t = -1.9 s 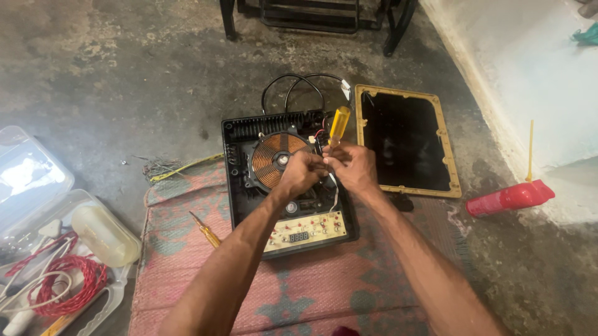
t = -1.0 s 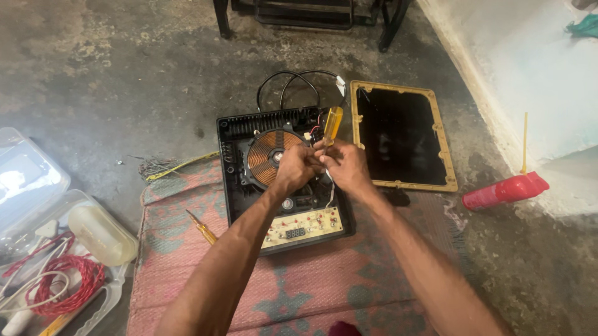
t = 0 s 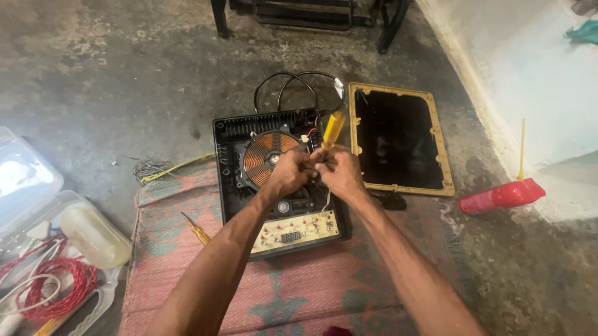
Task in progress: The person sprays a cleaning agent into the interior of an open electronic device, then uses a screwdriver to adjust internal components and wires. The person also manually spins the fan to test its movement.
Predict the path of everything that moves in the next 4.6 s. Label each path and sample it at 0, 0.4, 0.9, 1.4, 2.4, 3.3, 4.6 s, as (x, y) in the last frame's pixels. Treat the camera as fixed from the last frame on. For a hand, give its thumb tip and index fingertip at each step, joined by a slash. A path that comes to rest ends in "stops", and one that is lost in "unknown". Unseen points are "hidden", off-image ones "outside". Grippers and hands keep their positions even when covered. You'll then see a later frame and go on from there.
large yellow-handled screwdriver: (328, 142) (326, 146) (338, 138) (326, 133) (320, 133) (339, 136) (343, 133)
right hand: (317, 166)/(314, 157) (317, 166)/(316, 153) (319, 162)/(321, 155) (320, 159)/(316, 147) (317, 161)/(313, 150) (324, 153)/(326, 147) (326, 154)/(327, 148)

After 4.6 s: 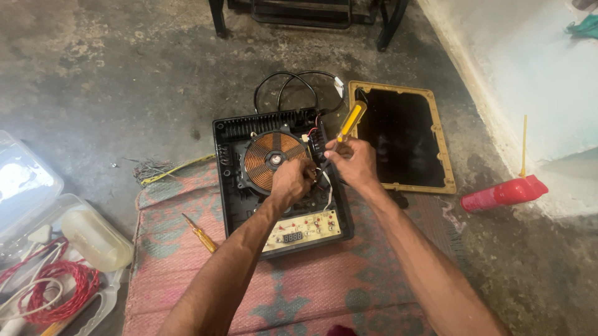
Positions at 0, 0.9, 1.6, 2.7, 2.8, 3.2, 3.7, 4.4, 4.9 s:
large yellow-handled screwdriver: (344, 133) (341, 133) (338, 133) (331, 135) (334, 134) (341, 138) (342, 136) (338, 133) (330, 138)
left hand: (310, 179)/(314, 170) (308, 179)/(316, 171) (308, 177)/(314, 171) (309, 180)/(315, 173) (310, 180)/(315, 172) (310, 181)/(318, 171) (310, 182)/(316, 172) (307, 165)/(319, 149) (322, 154)/(323, 146)
right hand: (327, 154)/(328, 148) (327, 154)/(329, 140) (324, 153)/(323, 136) (319, 154)/(322, 144) (323, 154)/(324, 145) (322, 156)/(324, 148) (328, 157)/(329, 140) (326, 155)/(324, 134) (321, 151)/(327, 136)

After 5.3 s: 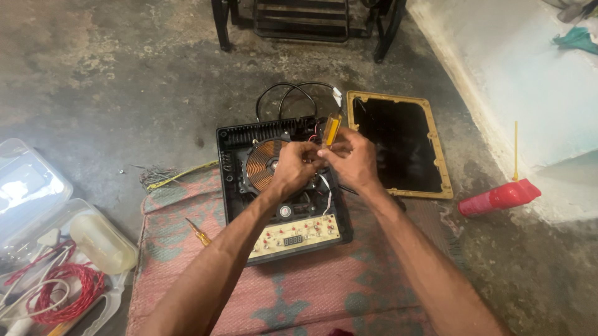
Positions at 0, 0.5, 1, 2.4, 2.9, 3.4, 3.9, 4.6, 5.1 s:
large yellow-handled screwdriver: (329, 141) (332, 142) (337, 135) (238, 137) (189, 152) (186, 152) (197, 151) (291, 130) (349, 104)
left hand: (322, 161)/(324, 155) (322, 157)/(323, 154) (326, 154)/(328, 150) (175, 161)/(180, 156) (131, 174)/(135, 171) (126, 179)/(123, 174) (125, 179)/(118, 179) (231, 136)/(234, 132) (275, 133)/(276, 129)
right hand: (322, 152)/(331, 129) (323, 154)/(328, 134) (326, 148)/(331, 127) (243, 135)/(249, 128) (189, 155)/(198, 144) (186, 155)/(194, 145) (197, 154)/(204, 144) (292, 130)/(298, 126) (336, 107)/(343, 101)

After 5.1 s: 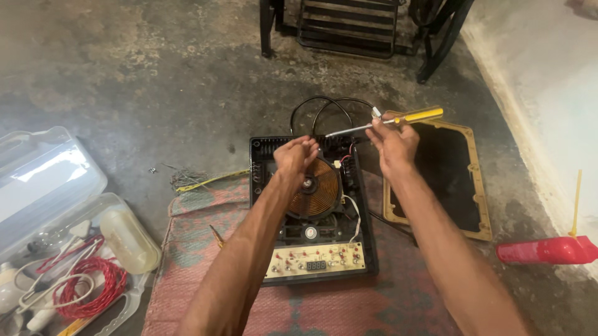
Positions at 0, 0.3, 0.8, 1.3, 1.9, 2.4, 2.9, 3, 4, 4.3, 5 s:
large yellow-handled screwdriver: (391, 121) (374, 116) (355, 115) (342, 112) (328, 113) (332, 111) (334, 104) (334, 102) (330, 102) (334, 102) (327, 99)
left hand: (307, 142)/(309, 138) (294, 162)/(298, 157) (284, 174)/(287, 167) (281, 166)/(285, 160) (318, 141)/(323, 132) (318, 138)/(324, 128) (318, 138)/(322, 130) (319, 137)/(322, 129) (319, 141)/(320, 133) (322, 139)/(320, 128) (334, 96)/(340, 75)
right hand: (376, 123)/(384, 117) (361, 123)/(366, 117) (340, 123)/(346, 118) (330, 123)/(335, 117) (321, 125)/(324, 115) (324, 126)/(324, 120) (317, 113)/(326, 100) (318, 107)/(328, 97) (313, 108)/(328, 102) (320, 106)/(331, 101) (321, 105)/(326, 100)

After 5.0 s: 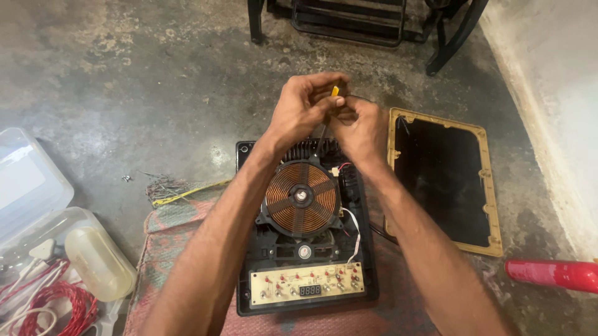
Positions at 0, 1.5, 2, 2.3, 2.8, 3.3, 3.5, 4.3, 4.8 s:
large yellow-handled screwdriver: (332, 105) (343, 112) (336, 105) (336, 106) (334, 111) stops
left hand: (340, 102)/(348, 77) (339, 118)/(357, 86) (339, 108)/(339, 83) (341, 103)/(338, 86) (341, 117)/(344, 97) (346, 123)/(341, 104) (346, 124)/(337, 104) (337, 126)/(331, 108) (334, 121)/(333, 107)
right hand: (324, 111)/(330, 105) (327, 137)/(332, 129) (341, 126)/(345, 106) (337, 103)/(350, 84) (339, 96)/(344, 79) (331, 105)/(337, 87) (333, 106)/(336, 84) (331, 106)/(331, 83) (324, 105)/(324, 83)

